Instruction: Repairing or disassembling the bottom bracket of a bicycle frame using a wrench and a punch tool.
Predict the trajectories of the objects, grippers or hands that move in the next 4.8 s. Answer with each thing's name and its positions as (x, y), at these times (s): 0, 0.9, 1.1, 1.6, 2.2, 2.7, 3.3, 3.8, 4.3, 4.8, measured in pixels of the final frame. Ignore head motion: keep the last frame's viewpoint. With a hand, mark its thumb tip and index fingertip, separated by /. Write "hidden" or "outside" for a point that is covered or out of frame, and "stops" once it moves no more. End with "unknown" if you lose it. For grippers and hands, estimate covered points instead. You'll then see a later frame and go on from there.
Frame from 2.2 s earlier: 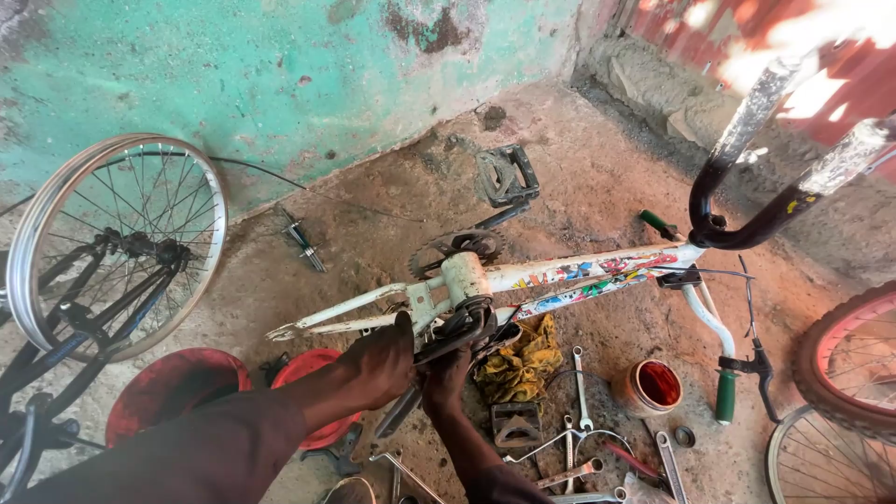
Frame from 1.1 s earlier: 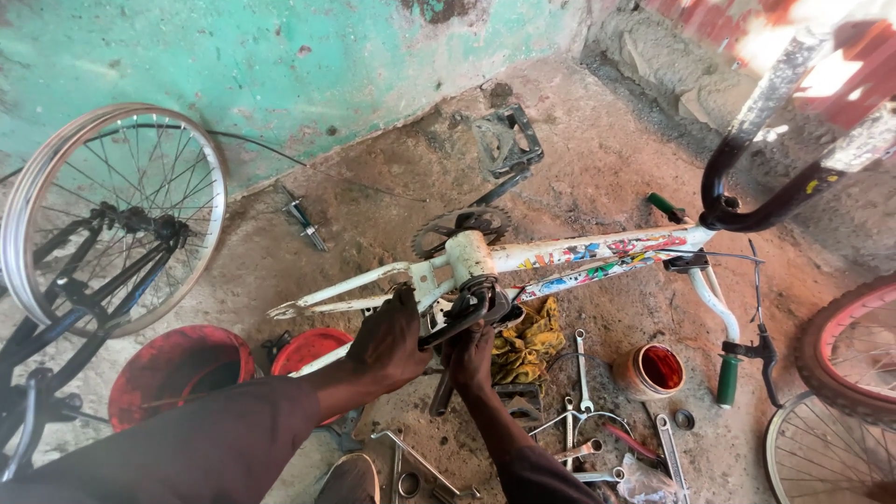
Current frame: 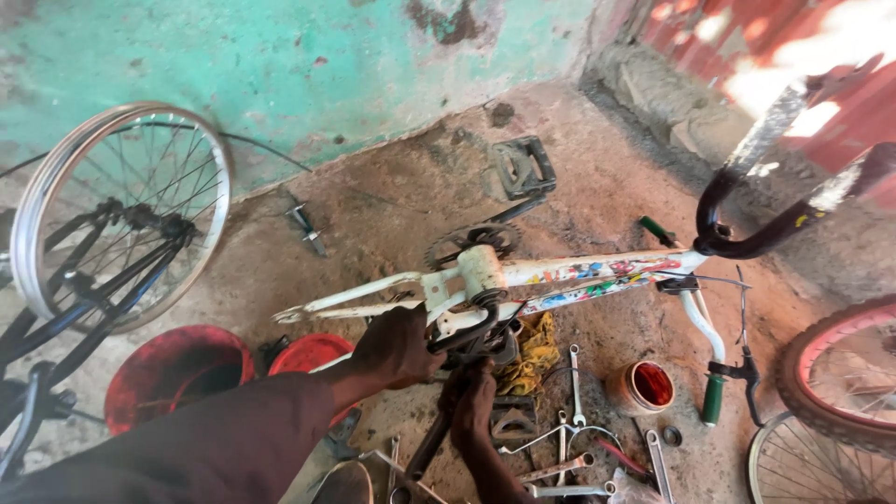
large adjustable wrench: (451, 403) (595, 335) (596, 293) (563, 314) (511, 368) (529, 389) (547, 423) (539, 418) (560, 380) (589, 315)
left hand: (437, 353)/(413, 343) (435, 341)/(420, 335) (437, 342)/(421, 326) (439, 342)/(424, 318) (439, 358)/(412, 350) (437, 353)/(415, 342) (434, 356)/(415, 347) (437, 355)/(418, 345) (435, 353)/(416, 343) (443, 348)/(428, 321)
right hand: (493, 363)/(458, 389) (538, 317)/(558, 324) (537, 309)/(560, 292) (514, 319)/(539, 312) (499, 341)/(493, 356) (535, 339)/(525, 371) (561, 369)/(537, 394) (556, 365)/(531, 397) (533, 357)/(535, 379) (531, 317)/(555, 318)

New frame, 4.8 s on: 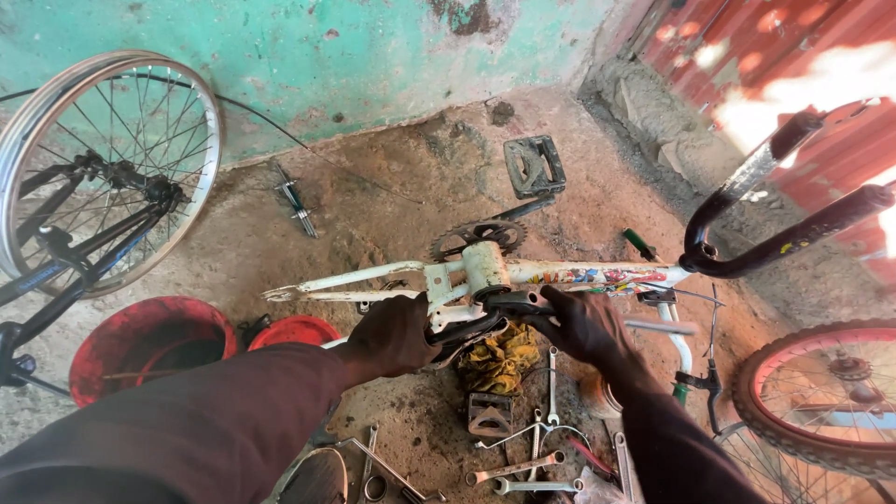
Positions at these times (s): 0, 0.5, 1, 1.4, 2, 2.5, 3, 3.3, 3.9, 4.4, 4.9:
large adjustable wrench: (581, 314) (578, 308) (589, 307) (587, 311) (582, 309) (579, 303) (582, 300) (577, 299) (557, 313) (537, 323) (506, 353)
left hand: (436, 334)/(421, 306) (438, 336)/(421, 311) (439, 333)/(423, 310) (437, 337)/(421, 314) (436, 337)/(421, 314) (435, 337)/(420, 308) (442, 332)/(418, 331) (442, 326)/(421, 332) (437, 324)/(418, 335) stops
right hand: (525, 311)/(547, 314) (528, 315)/(555, 309) (544, 310)/(571, 313) (539, 313)/(570, 316) (529, 313)/(558, 314) (522, 314)/(552, 309) (531, 322)/(554, 300) (572, 308)/(596, 305) (550, 320)/(563, 325) (531, 323)/(542, 341) (500, 355)/(498, 378)

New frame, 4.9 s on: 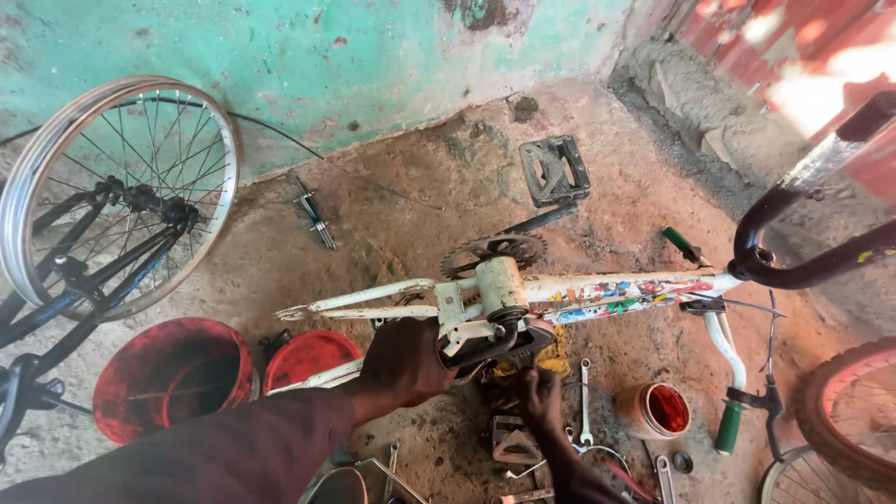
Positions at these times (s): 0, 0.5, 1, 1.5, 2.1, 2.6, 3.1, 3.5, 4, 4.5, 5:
large adjustable wrench: (532, 367) (640, 308) (646, 297) (527, 369) (535, 442) (628, 371) (640, 295) (630, 301) (632, 289) (659, 312) (590, 339)
left hand: (460, 359)/(428, 357) (454, 368)/(432, 354) (452, 374)/(433, 357) (447, 370)/(429, 359) (458, 367)/(429, 354) (455, 377)/(430, 363) (469, 385)/(431, 374) (469, 381)/(434, 375) (467, 381)/(436, 370) (464, 384)/(433, 369) (466, 367)/(429, 362)
right hand: (525, 369)/(523, 394) (624, 317)/(671, 315) (661, 305)/(688, 281) (518, 372)/(506, 400) (530, 461)/(503, 485) (630, 376)/(651, 400) (693, 313)/(701, 295) (644, 296)/(686, 315) (653, 291)/(696, 293) (675, 318)/(693, 308) (589, 351)/(590, 351)

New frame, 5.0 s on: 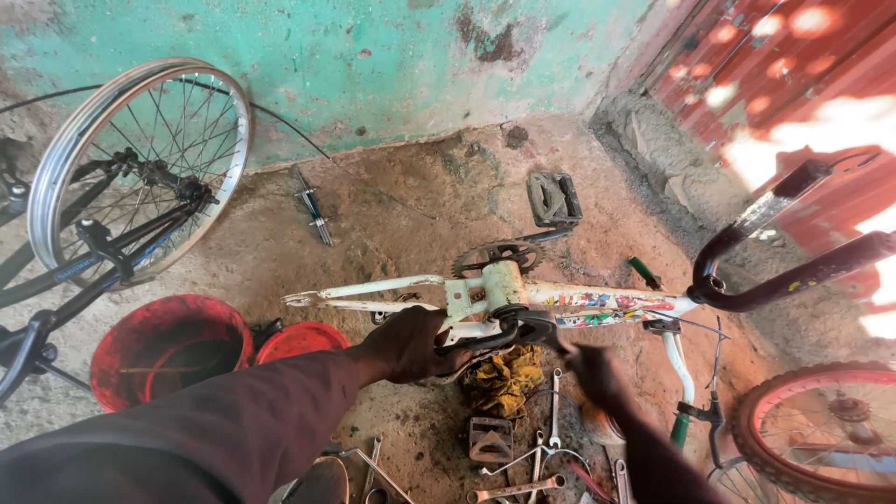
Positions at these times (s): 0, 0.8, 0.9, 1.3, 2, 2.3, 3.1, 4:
white bicycle frame with stickers: (539, 295) (546, 292) (548, 293) (542, 296) (561, 312) (556, 320) (557, 307) (559, 300)
large adjustable wrench: (564, 349) (506, 427) (499, 436) (467, 469) stops
left hand: (469, 355)/(434, 349) (472, 348)/(442, 340) (476, 352)/(446, 340) (460, 354)/(431, 324) (494, 392)/(468, 366) (492, 390)/(468, 382) (501, 376)/(478, 383) (528, 341)/(524, 363)

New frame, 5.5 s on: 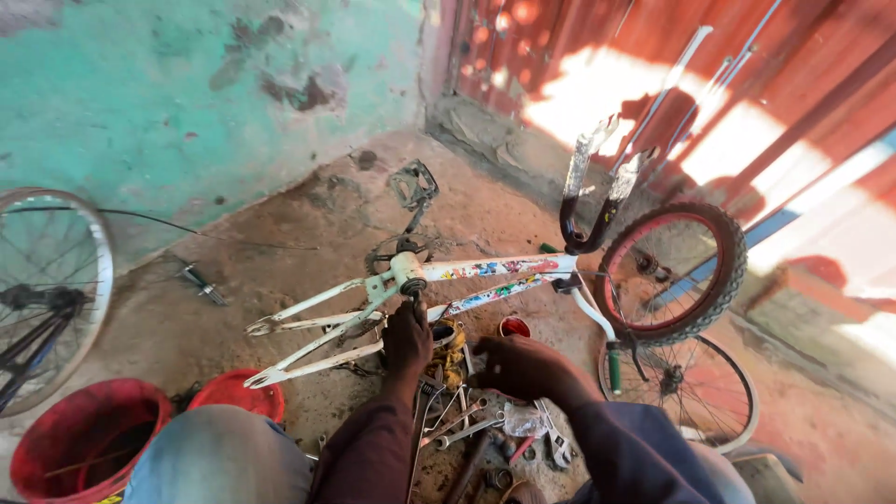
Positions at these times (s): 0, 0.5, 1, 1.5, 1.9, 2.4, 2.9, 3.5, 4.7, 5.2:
left hand: (421, 304)/(417, 314) (420, 323)/(418, 336) (444, 340)/(427, 322) (439, 338)/(423, 318) (396, 381)/(383, 355) (384, 402)/(369, 372) (435, 350)/(414, 319) (431, 373)/(407, 344) (429, 375)/(420, 346) (429, 374)/(420, 345)
right hand: (480, 377)/(478, 353) (431, 319)/(445, 306) (422, 302)/(436, 308) (412, 309)/(436, 305) (430, 298)/(435, 319) (424, 295)/(433, 310) (420, 301)/(435, 305) (427, 294)/(433, 307) (436, 292)/(436, 312) (424, 296)/(436, 309)

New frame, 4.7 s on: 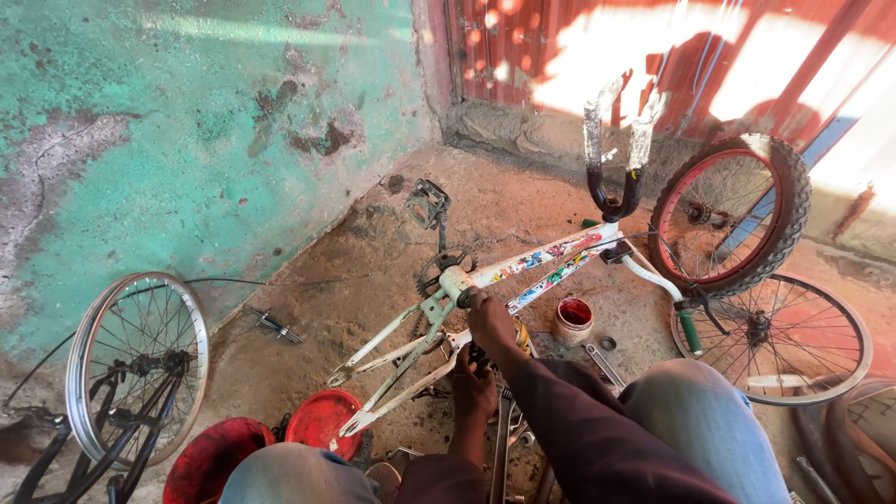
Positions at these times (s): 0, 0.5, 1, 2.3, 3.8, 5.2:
left hand: (485, 371)/(471, 344) (484, 370)/(470, 343) (490, 369)/(472, 343) (480, 351)/(475, 346) (482, 316)/(493, 325) (468, 306)/(479, 325)
right hand: (474, 291)/(478, 309) (462, 297)/(477, 307) (459, 302)/(479, 305) (478, 392)/(476, 387) (468, 441)/(474, 430) (477, 250)/(468, 282)

